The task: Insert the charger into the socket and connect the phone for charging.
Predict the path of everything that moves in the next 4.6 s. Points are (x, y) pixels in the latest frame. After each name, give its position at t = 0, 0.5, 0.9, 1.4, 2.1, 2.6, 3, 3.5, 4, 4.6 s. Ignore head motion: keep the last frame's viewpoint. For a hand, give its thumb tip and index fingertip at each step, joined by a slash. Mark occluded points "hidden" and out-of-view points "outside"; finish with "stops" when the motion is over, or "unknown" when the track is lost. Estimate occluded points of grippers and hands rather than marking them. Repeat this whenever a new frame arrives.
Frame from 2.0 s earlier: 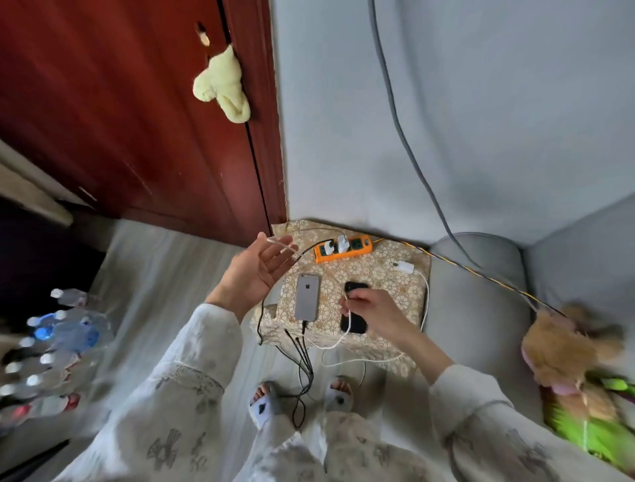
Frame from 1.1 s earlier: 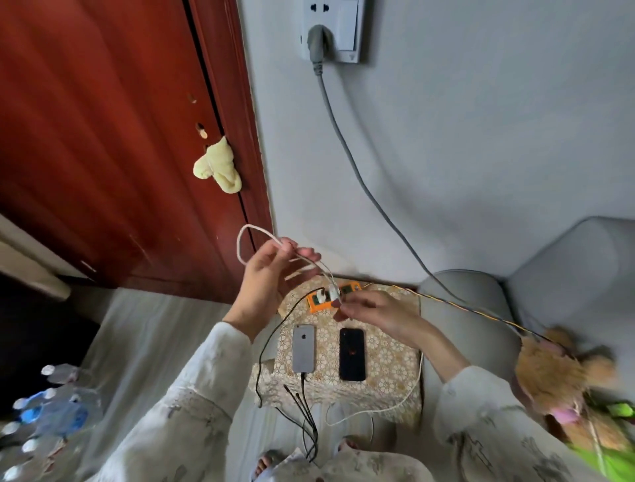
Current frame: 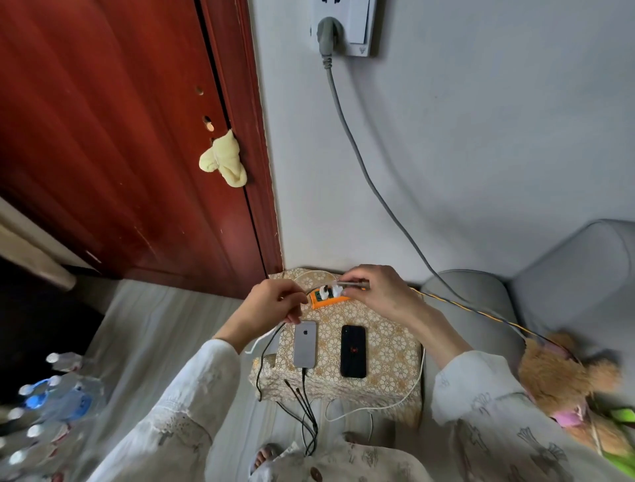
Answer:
black phone with red spider case: (353, 351) (353, 351) (353, 351) (352, 348) (343, 344) (341, 343) (344, 350) (341, 348) (326, 342) (321, 343)
white charging cable: (303, 295) (289, 337) (285, 310) (281, 322) (282, 319) (282, 320) (281, 323) stops
left hand: (303, 295)/(307, 305) (314, 303)/(322, 306) (311, 346)/(317, 347) (304, 370)/(309, 372) (322, 352)/(325, 350) (320, 351)/(322, 356) (321, 360)/(323, 365) (304, 374)/(306, 384) (297, 372)/(300, 379) (296, 370)/(295, 380)
right hand: (339, 291)/(334, 282) (343, 294)/(340, 283) (364, 341)/(366, 341) (336, 348)/(368, 338) (341, 328)/(338, 346) (337, 330)/(339, 341) (336, 338)/(339, 349) (325, 345)/(351, 344) (314, 340)/(341, 336) (318, 347)/(327, 337)

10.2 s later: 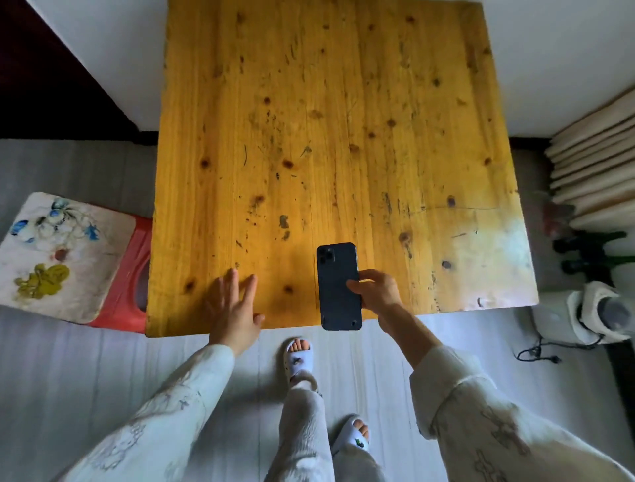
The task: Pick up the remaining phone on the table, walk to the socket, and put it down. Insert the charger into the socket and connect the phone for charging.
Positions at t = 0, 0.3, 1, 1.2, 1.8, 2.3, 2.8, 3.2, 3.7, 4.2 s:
blue iPhone: (338, 286) (450, 347) outside hidden hidden hidden hidden hidden hidden outside
left hand: (262, 311)/(251, 272) (335, 322)/(335, 306) outside outside unknown
right hand: (349, 284)/(351, 279) (468, 352)/(463, 344) outside unknown

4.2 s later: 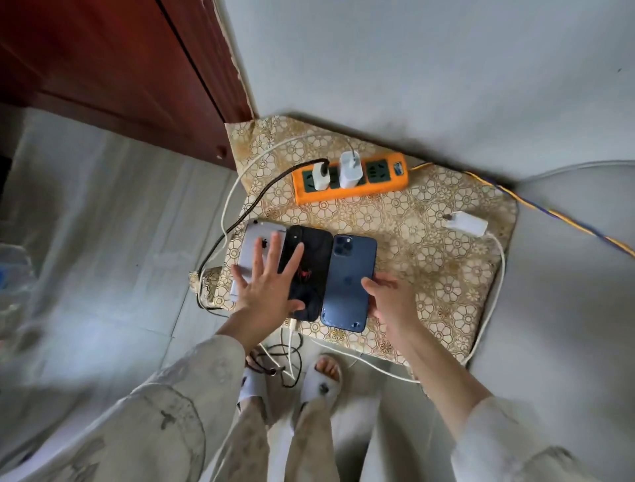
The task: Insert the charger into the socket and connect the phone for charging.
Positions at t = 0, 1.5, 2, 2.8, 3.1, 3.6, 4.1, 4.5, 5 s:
white charger adapter: (468, 224) (391, 165) (387, 164) (372, 167) (377, 161) (376, 162) stops
white charging cable: (474, 348) (427, 325) (434, 312) (416, 310) (410, 307) (408, 307) (398, 321) (368, 340) (393, 333)
left hand: (302, 300)/(298, 239) (301, 301)/(296, 240) (300, 304)/(291, 238) (295, 306)/(289, 238) (292, 304)/(289, 238) (298, 303)/(289, 237) (300, 298)/(294, 239) (296, 299)/(299, 255) (329, 428)/(336, 436)
right hand: (361, 279)/(357, 275) (385, 157)/(392, 145) (378, 156)/(387, 153) (369, 156)/(380, 154) (371, 170)/(390, 170) (370, 167)/(384, 166) (366, 188)/(369, 212) (355, 347)/(343, 356) (430, 365)/(408, 372)

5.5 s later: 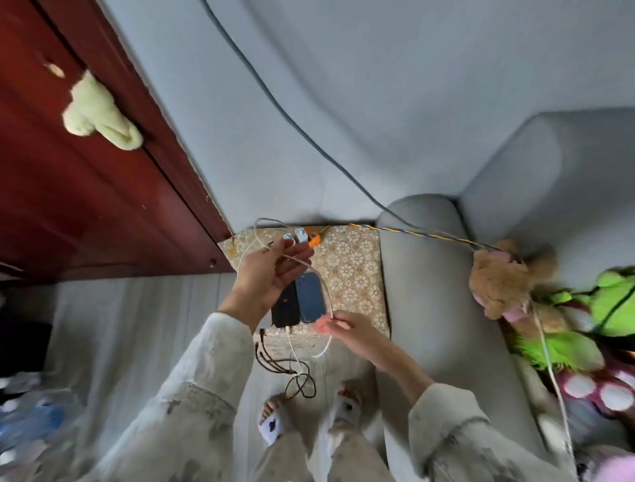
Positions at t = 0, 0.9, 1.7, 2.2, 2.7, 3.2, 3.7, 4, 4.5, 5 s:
white charging cable: (319, 278) (220, 199) (294, 231) (317, 196) (296, 192) (317, 263) (314, 345) (330, 372) (327, 349) (332, 337)
left hand: (280, 238)/(293, 243) (236, 189)/(261, 200) (283, 246)/(297, 249) (225, 223)/(207, 189) (236, 221)/(251, 221) (288, 278)/(292, 293) (293, 326)/(301, 328) (287, 325)/(294, 326) (305, 311)/(302, 301) (315, 314)/(308, 301)
right hand: (324, 326)/(319, 328) (309, 239)/(283, 263) (305, 225)/(303, 238) (342, 216)/(338, 229) (369, 231)/(378, 249) (353, 250)/(344, 244) (360, 268)/(356, 259) (354, 292)/(345, 297) (337, 293)/(330, 298) (336, 302)/(328, 299)

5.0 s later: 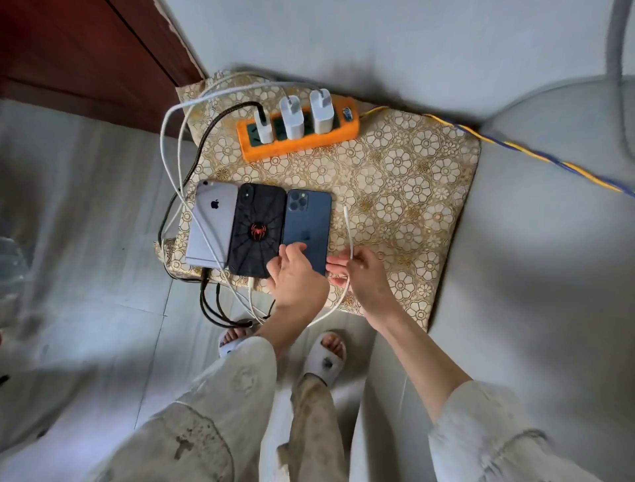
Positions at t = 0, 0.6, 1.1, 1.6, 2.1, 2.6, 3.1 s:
blue iPhone: (307, 230) (320, 238) (296, 227) (283, 235) (284, 235) (293, 237) (317, 241)
white charging cable: (325, 315) (320, 325) (311, 335) (311, 332) (316, 337) (305, 348) (269, 357)
left hand: (303, 278)/(300, 246) (313, 239)/(304, 244) (290, 234)/(297, 228) (279, 240)/(288, 233) (282, 242)/(287, 232) (285, 247)/(288, 238) (254, 245)/(255, 221)
right hand: (350, 263)/(337, 256) (366, 252)/(358, 255) (363, 259)/(344, 264) (323, 270)/(318, 258) (327, 277)/(319, 271) (318, 279)/(313, 285) (334, 258)/(328, 249)

